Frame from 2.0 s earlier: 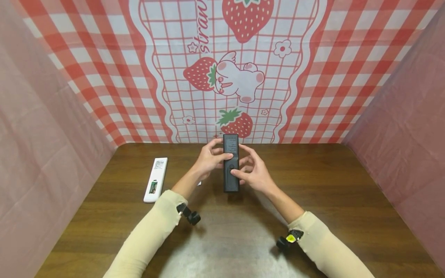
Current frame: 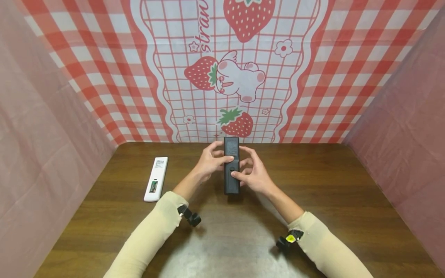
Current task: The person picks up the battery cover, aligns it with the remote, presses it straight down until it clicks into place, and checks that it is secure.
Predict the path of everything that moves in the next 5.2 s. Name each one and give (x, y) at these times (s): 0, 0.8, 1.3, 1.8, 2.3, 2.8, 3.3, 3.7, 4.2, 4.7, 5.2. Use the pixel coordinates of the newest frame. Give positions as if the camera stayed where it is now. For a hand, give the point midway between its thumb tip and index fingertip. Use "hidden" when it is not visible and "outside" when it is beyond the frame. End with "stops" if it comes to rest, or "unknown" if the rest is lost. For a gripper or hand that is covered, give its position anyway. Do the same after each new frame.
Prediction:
black remote control: (232, 165) (232, 165) (236, 165) (241, 165) (244, 164) (245, 163) (246, 163) (247, 164) (249, 166) (248, 171) (248, 172)
left hand: (234, 150) (234, 149) (237, 149) (242, 150) (242, 150) (244, 148) (245, 150) (244, 152) (245, 153) (243, 157) (242, 159)
right hand: (240, 160) (241, 159) (244, 160) (250, 160) (252, 159) (253, 157) (254, 157) (254, 158) (256, 161) (255, 164) (255, 166)

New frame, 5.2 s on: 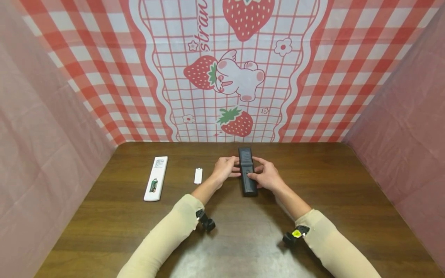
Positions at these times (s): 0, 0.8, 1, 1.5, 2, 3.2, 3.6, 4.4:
left hand: (242, 158) (244, 161) (244, 161) (244, 161) (244, 162) (240, 156) (236, 151) (234, 151)
right hand: (254, 166) (255, 167) (255, 168) (255, 168) (255, 169) (255, 163) (255, 157) (253, 157)

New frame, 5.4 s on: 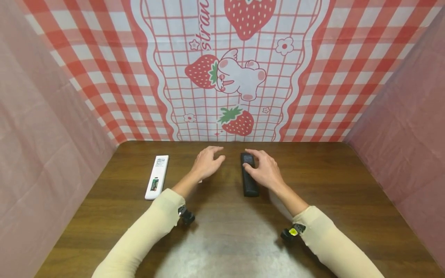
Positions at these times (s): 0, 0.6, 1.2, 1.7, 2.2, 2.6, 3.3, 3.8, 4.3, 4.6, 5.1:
left hand: (228, 151) (218, 151) (212, 153) (205, 151) (200, 151) (193, 151) (183, 153) (175, 154) (166, 155) (165, 153) (162, 151)
right hand: (249, 157) (243, 160) (237, 161) (232, 162) (226, 162) (221, 162) (214, 164) (207, 166) (203, 168) (201, 166) (195, 167)

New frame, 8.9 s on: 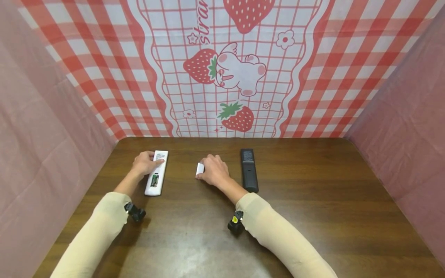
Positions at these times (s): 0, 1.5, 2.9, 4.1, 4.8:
left hand: (165, 158) (161, 160) (160, 156) (158, 151) (157, 148)

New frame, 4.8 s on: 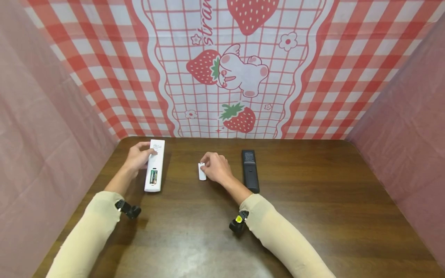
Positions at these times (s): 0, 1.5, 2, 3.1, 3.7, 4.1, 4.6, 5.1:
white remote control: (155, 166) (156, 162) (157, 162) (165, 163) (170, 163) (173, 163) (178, 163) (183, 163)
white battery cover: (202, 171) (205, 166) (204, 166) (211, 166) (218, 165) (220, 164) (226, 162) (231, 162)
left hand: (159, 147) (159, 143) (160, 144) (167, 144) (173, 144) (177, 144) (182, 144) (187, 144)
right hand: (206, 164) (210, 159) (209, 160) (216, 160) (222, 159) (225, 157) (230, 156) (236, 155)

